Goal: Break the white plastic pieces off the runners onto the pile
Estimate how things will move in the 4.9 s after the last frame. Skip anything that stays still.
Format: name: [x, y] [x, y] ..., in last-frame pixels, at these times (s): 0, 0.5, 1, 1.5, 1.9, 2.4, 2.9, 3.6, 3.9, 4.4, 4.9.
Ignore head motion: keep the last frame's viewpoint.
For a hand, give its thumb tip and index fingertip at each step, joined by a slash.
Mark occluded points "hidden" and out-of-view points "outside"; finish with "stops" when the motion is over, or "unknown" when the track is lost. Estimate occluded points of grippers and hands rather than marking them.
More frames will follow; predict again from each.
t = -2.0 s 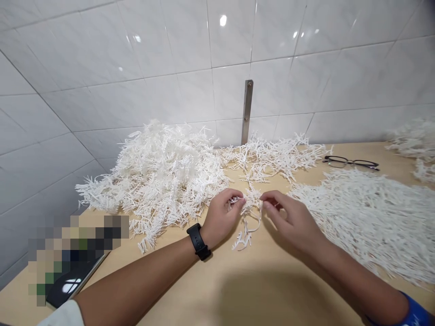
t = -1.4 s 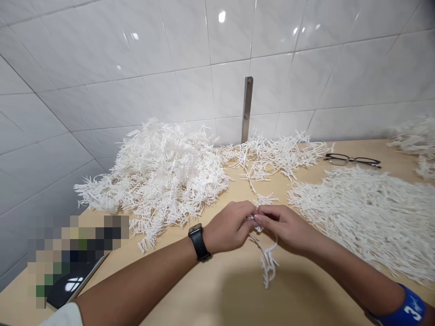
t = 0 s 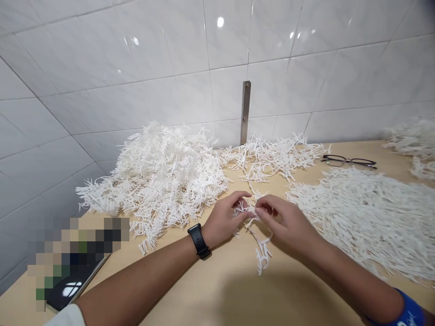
white plastic runner with branching pieces: [251, 220] [255, 226] [251, 217] [255, 198] [260, 203] [252, 207] [247, 210] [239, 196] [250, 206] [256, 204] [249, 208]
left hand: [256, 213]/[255, 198] [260, 220]/[258, 207] [255, 210]/[247, 198] [264, 218]/[266, 203] [263, 218]/[264, 195] [255, 202]/[262, 211] [251, 197]/[253, 208] [238, 187]/[236, 197] [255, 203]/[252, 211] [259, 204]/[267, 208] [255, 200]/[255, 215]
right hand: [259, 208]/[259, 212] [258, 216]/[270, 229] [260, 206]/[269, 222] [266, 203]/[262, 205] [260, 211]/[263, 222] [251, 218]/[256, 232] [254, 220]/[260, 234] [270, 200]/[294, 214] [247, 222]/[259, 225] [251, 216]/[243, 218] [252, 218]/[267, 235]

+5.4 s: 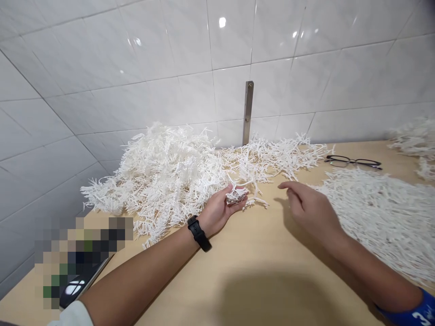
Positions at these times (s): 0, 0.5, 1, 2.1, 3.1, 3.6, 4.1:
white plastic runner with branching pieces: [236, 195] [238, 194] [256, 202] [233, 192] [252, 207] stops
left hand: [238, 185]/[246, 191] [240, 185]/[246, 188] [263, 201]/[262, 221] [242, 187]/[242, 196] [260, 200]/[260, 217] [256, 198]/[253, 215] [258, 198]/[243, 215]
right hand: [287, 196]/[277, 196] [280, 199]/[282, 205] [250, 216]/[258, 226] [254, 241]/[266, 252] [256, 214]/[260, 225] [260, 222]/[268, 235] [260, 225]/[270, 236]

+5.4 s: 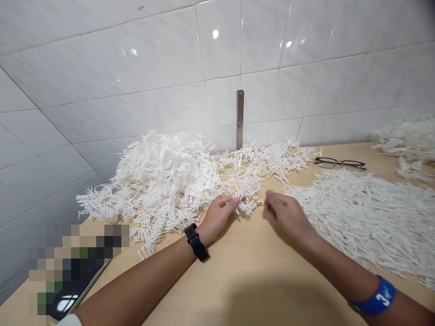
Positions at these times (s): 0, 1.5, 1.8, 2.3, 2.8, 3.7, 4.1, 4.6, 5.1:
white plastic runner with branching pieces: [242, 204] [238, 206] [239, 209] [241, 211] [233, 199] [221, 196] [236, 201] [243, 208] [240, 208]
left hand: [245, 198]/[249, 206] [242, 196]/[246, 205] [247, 199]/[246, 215] [245, 200]/[248, 211] [236, 191]/[239, 200] [223, 189]/[228, 195] [237, 194]/[243, 202] [250, 204]/[247, 219] [249, 207]/[255, 214]
right hand: [270, 191]/[273, 212] [280, 187]/[270, 196] [253, 201]/[253, 225] [246, 220]/[261, 230] [268, 205]/[263, 211] [269, 199]/[265, 198] [257, 203]/[254, 211] [246, 214]/[251, 225] [259, 201]/[260, 213]

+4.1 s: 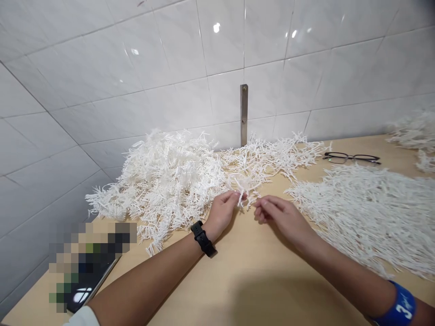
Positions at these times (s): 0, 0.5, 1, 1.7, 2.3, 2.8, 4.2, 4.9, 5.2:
white plastic runner with branching pieces: [241, 199] [249, 206] [246, 206] [245, 210] [235, 205] [232, 201] [235, 193] [231, 191] [231, 186]
thin white plastic piece: hidden hidden [263, 199] [259, 204] [271, 193] [296, 189] [302, 185] hidden hidden
left hand: [242, 192]/[249, 200] [256, 201]/[253, 217] [255, 205]/[261, 211] [257, 205]/[249, 217] [243, 196]/[240, 203] [237, 191]/[236, 196] [232, 183]/[244, 183] [229, 183]/[238, 178] [235, 186]/[232, 173]
right hand: [263, 201]/[260, 209] [252, 212]/[257, 223] [266, 199]/[267, 211] [253, 207]/[264, 225] [271, 194]/[279, 211] [313, 182]/[297, 184] [306, 178]/[306, 194] [267, 194]/[269, 208] [248, 226]/[238, 216]

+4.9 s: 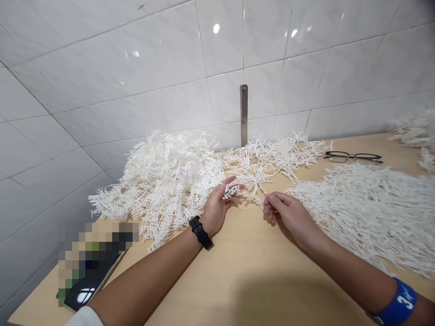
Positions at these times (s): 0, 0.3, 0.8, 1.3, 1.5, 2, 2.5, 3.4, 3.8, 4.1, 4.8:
white plastic runner with branching pieces: [232, 191] [231, 186] [224, 184] [239, 190] [248, 196] [251, 202] [252, 201] [248, 203] [235, 194] [241, 196] [247, 202]
left hand: [229, 183]/[238, 178] [235, 185]/[233, 173] [231, 185]/[218, 170] [246, 196]/[240, 176] [248, 202]/[255, 185] [245, 200]/[254, 190] [252, 200]/[252, 210] [254, 201]/[242, 210] [246, 192]/[243, 200] [249, 190]/[247, 202] [260, 204]/[252, 212]
right hand: [267, 193]/[269, 207] [249, 226]/[239, 216] [274, 206]/[281, 219] [257, 225]/[242, 220] [258, 220]/[244, 209] [261, 209]/[259, 210] [262, 205]/[262, 197] [258, 212]/[272, 229] [258, 228]/[278, 240] [294, 185]/[284, 190] [257, 207]/[273, 226]

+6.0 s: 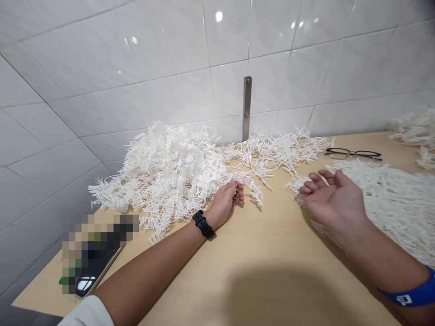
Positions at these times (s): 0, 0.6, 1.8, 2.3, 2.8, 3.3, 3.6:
white plastic runner with branching pieces: [238, 190] [245, 189] [252, 198] [250, 201] stops
left hand: [241, 178]/[245, 190] [249, 186]/[253, 194] [264, 201]/[273, 206] [261, 195]/[268, 193] [261, 195]/[253, 203] [258, 194]/[252, 203] [252, 192]/[250, 197]
right hand: [333, 172]/[327, 173] [255, 201]/[265, 222] [250, 209]/[259, 222] [256, 205]/[264, 218] [255, 213]/[260, 223] [259, 216]/[270, 222] [260, 218]/[273, 226]

